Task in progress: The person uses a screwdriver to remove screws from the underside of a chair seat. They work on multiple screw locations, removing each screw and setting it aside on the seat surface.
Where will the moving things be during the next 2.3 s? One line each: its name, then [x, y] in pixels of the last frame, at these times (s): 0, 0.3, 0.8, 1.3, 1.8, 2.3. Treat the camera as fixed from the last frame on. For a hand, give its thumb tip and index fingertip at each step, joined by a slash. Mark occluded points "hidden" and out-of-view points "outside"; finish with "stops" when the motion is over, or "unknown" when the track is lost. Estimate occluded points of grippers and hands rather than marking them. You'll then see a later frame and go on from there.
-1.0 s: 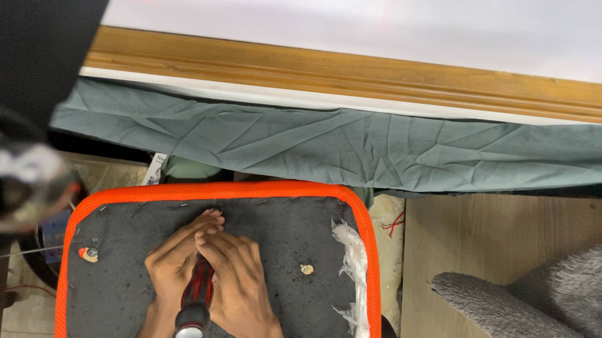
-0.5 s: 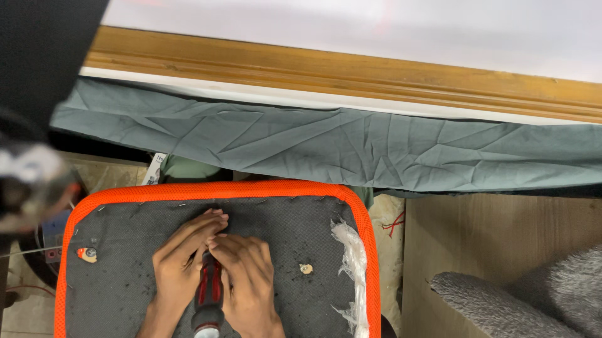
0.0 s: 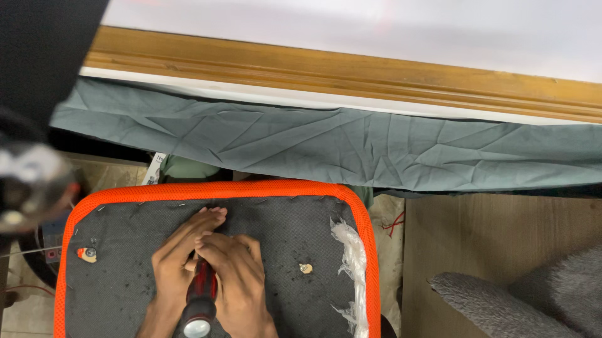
red and black screwdriver: [201, 289] [198, 291] [213, 284] [212, 285] [207, 280] [217, 282]
right hand: [195, 263]/[202, 245] [194, 270]/[199, 247] [214, 260]/[220, 244] [196, 268]/[206, 235] [196, 260]/[213, 242] [199, 265]/[207, 232]

